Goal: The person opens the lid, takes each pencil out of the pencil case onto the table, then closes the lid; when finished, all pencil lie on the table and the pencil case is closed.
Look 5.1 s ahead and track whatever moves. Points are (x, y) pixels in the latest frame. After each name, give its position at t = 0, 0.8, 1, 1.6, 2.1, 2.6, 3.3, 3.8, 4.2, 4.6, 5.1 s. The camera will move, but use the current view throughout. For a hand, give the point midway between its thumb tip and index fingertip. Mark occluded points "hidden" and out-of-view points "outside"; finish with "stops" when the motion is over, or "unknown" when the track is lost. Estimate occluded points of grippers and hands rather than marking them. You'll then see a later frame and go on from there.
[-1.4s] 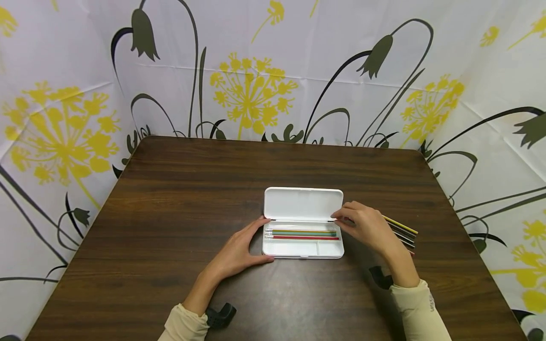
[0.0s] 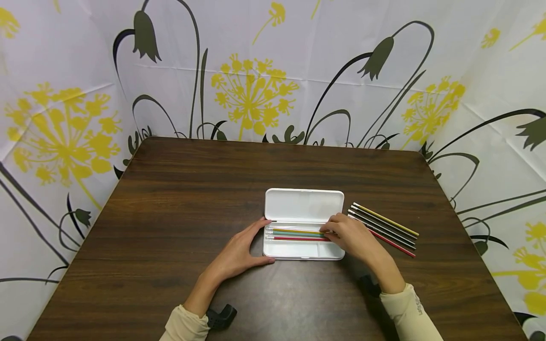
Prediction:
yellow pencil: (301, 230) (324, 223) (361, 220) (389, 219) (390, 209) (390, 211) stops
right hand: (312, 234) (338, 228) (374, 231) (405, 235) (398, 220) (395, 221) (394, 225) (391, 222) (353, 221) (317, 230) (312, 230)

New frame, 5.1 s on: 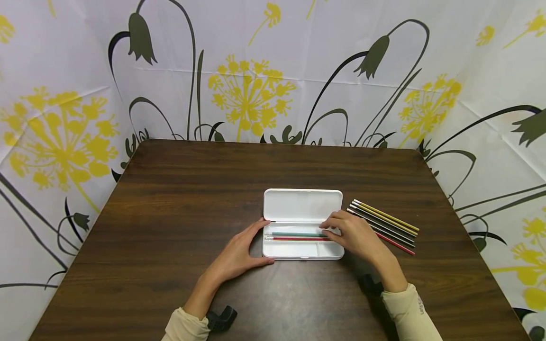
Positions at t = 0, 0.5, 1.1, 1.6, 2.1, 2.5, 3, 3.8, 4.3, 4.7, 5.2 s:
teal pencil: (301, 234) (300, 234) (301, 233) (304, 227) (344, 222) (385, 217) (387, 215) (384, 218) (383, 221) (388, 224) (388, 224)
right hand: (310, 230) (309, 233) (309, 234) (315, 230) (355, 229) (401, 234) (398, 229) (387, 231) (388, 231) (367, 225) (307, 235)

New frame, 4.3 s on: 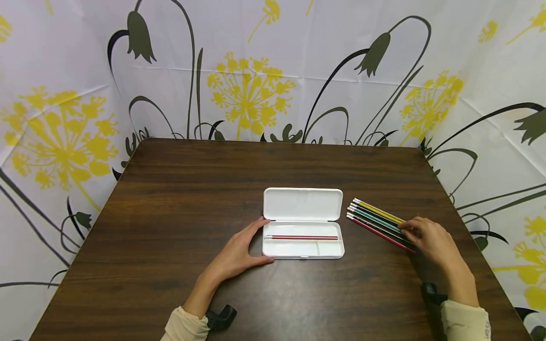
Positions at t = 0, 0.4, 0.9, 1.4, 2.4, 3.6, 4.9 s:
yellow pencil: (302, 239) (302, 239) (302, 239) (301, 238) (302, 237) (323, 222) (389, 207)
right hand: (388, 230) (367, 224) (307, 234) (306, 236) (306, 237) (330, 228) (393, 215)

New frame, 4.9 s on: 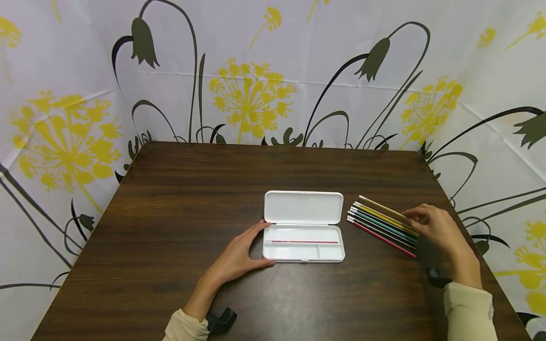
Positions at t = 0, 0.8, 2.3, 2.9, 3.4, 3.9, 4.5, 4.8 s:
yellow pencil: hidden hidden hidden (298, 240) (299, 239) (316, 225) (383, 221) (388, 222)
right hand: (393, 218) (388, 218) (311, 237) (308, 238) (311, 235) (330, 224) (394, 237) (402, 240)

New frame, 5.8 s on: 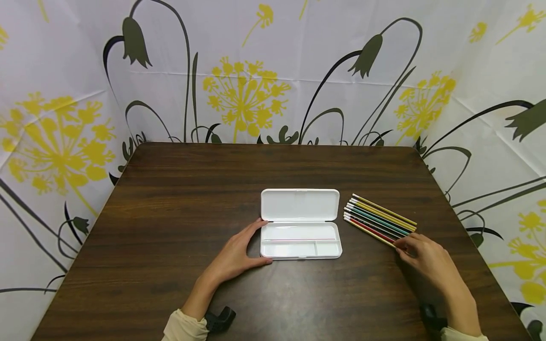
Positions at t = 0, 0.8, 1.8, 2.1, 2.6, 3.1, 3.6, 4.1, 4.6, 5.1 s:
red pencil: (299, 239) (299, 239) (298, 237) (298, 238) (297, 237) (299, 235) (318, 222) (384, 211) (390, 205) (383, 205)
right hand: (383, 247) (326, 233) (307, 236) (303, 235) (299, 237) (299, 236) (324, 226) (402, 231) (391, 215) (382, 212)

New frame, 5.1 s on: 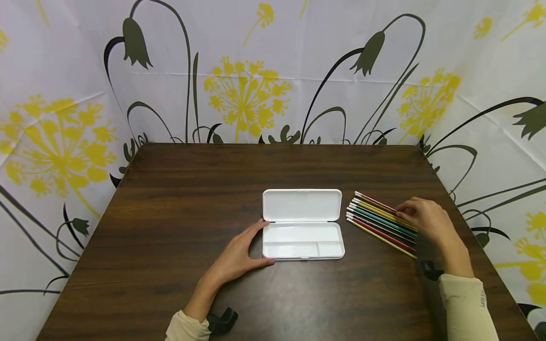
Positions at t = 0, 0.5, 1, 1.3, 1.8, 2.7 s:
white pencil case with hinged lid: (303, 224) (303, 224) (303, 224) (303, 224) (302, 223) (302, 238)
right hand: (385, 212) (382, 213) (383, 214) (371, 209) (320, 191) (319, 242)

